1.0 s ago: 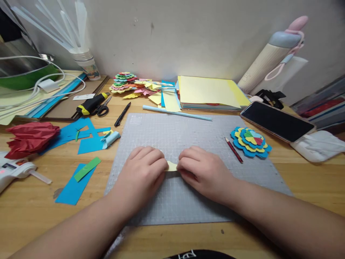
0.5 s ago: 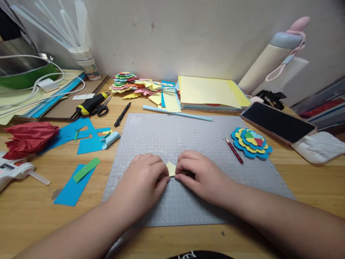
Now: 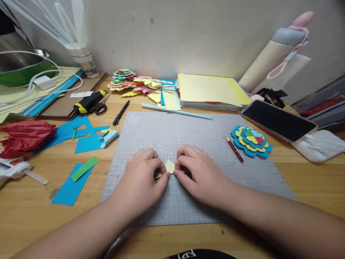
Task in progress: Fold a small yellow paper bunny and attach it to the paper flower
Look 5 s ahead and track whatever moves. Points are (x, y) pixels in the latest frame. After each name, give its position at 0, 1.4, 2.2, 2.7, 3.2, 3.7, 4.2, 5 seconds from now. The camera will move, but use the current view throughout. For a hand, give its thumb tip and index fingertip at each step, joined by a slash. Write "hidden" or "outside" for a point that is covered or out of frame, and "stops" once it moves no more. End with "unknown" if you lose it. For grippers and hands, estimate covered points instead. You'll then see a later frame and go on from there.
left hand: (167, 171)/(165, 177) (165, 169)/(159, 176) (163, 168)/(159, 175) (161, 171)/(171, 176) (159, 172)/(168, 178) (158, 173)/(170, 178) (163, 172)/(161, 180) (155, 169)/(151, 177)
right hand: (178, 169)/(178, 173) (179, 168)/(180, 172) (179, 166)/(181, 171) (179, 167)/(179, 170) (178, 185)/(172, 176) (189, 179)/(183, 177) (180, 187)/(170, 173) (181, 186)/(171, 173)

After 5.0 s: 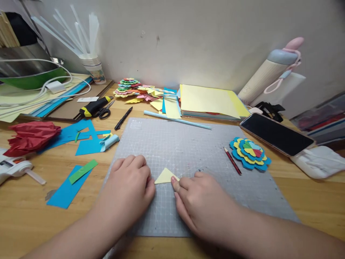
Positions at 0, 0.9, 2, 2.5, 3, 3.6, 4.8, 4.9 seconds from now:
left hand: (152, 176)/(148, 184) (148, 203)/(153, 201) (164, 179)/(163, 183) (166, 178)/(166, 185) (168, 176)/(164, 182) (167, 175)/(164, 181) (164, 176)/(163, 179) (164, 176)/(163, 179)
right hand: (177, 195)/(168, 181) (186, 195)/(181, 192) (182, 179)/(180, 183) (181, 178)/(179, 184) (178, 176)/(179, 182) (179, 176)/(180, 181) (174, 191)/(176, 188) (173, 191)/(176, 188)

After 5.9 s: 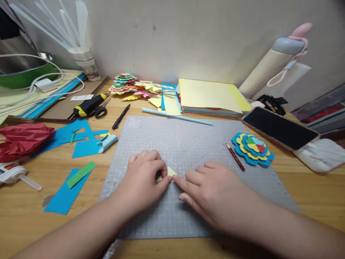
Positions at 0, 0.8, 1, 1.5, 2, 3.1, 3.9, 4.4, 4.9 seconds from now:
left hand: (168, 175)/(165, 179) (153, 175)/(161, 178) (148, 178)/(158, 179) (163, 178)/(164, 182) (163, 180)/(164, 185) (164, 174)/(160, 182) (162, 173)/(159, 180) (161, 173)/(156, 180) (159, 174)/(153, 182)
right hand: (181, 194)/(176, 182) (183, 193)/(180, 189) (188, 188)/(194, 198) (179, 181)/(184, 184) (176, 179)/(176, 182) (175, 173)/(178, 178) (174, 172)/(179, 176) stops

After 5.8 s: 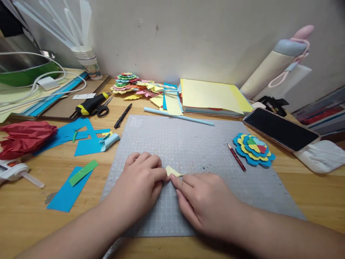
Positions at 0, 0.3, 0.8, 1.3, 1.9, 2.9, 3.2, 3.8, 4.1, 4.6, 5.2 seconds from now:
small folded yellow paper: (171, 172) (172, 172) (171, 172) (169, 172) (169, 173) (175, 172) (173, 175) (172, 173) (171, 175) (169, 178) (168, 178)
left hand: (160, 177)/(165, 184) (160, 179)/(167, 184) (162, 178)/(170, 182) (165, 181)/(165, 188) (160, 181)/(155, 187) (168, 173)/(170, 176) (169, 175)/(172, 180) (168, 181)/(165, 188) (165, 182)/(162, 189) (162, 179)/(163, 185) (164, 182)/(163, 185)
right hand: (179, 193)/(169, 179) (189, 183)/(185, 184) (182, 189)/(174, 183) (183, 189)/(177, 186) (182, 182)/(184, 191) (182, 171)/(184, 176) (180, 176)/(181, 183) (178, 183)/(175, 183) (181, 189)/(176, 187) (180, 193)/(171, 190) (179, 194)/(173, 191)

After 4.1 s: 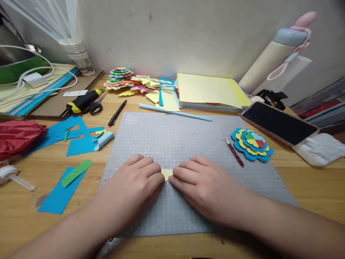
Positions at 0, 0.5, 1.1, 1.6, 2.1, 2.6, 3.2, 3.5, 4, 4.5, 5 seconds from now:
left hand: (161, 181)/(158, 188) (158, 178)/(159, 184) (160, 180)/(159, 184) (158, 175)/(157, 177) (157, 171)/(155, 176) (157, 169)/(155, 174) (154, 167)/(154, 174) (155, 166)/(154, 172) (156, 166)/(155, 171) (160, 172)/(156, 167) (159, 169)/(157, 170)
right hand: (178, 187)/(173, 185) (176, 192)/(168, 188) (176, 192)/(170, 190) (176, 192)/(167, 187) (176, 197)/(167, 189) (176, 196)/(171, 194) (177, 196)/(169, 192) (177, 196)/(170, 194) (177, 197)/(173, 196) (177, 200)/(167, 192) (176, 197)/(167, 191)

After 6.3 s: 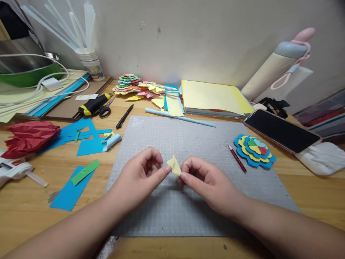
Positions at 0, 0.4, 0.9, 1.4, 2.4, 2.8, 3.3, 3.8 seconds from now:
small folded yellow paper: (175, 166) (176, 175) (182, 187) (184, 202) (180, 183) (179, 180) (177, 174) (178, 177)
left hand: (171, 166)/(163, 165) (176, 175)/(166, 189) (183, 187)/(174, 202) (186, 196)/(170, 205) (180, 179)/(171, 190) (181, 183)/(175, 191) (180, 176)/(173, 189) (180, 185)/(173, 188)
right hand: (180, 175)/(185, 180) (177, 186)/(186, 186) (180, 190)/(185, 200) (178, 197)/(189, 203) (189, 196)/(182, 197) (185, 189)/(179, 193) (181, 181)/(179, 184) (182, 184)/(180, 188)

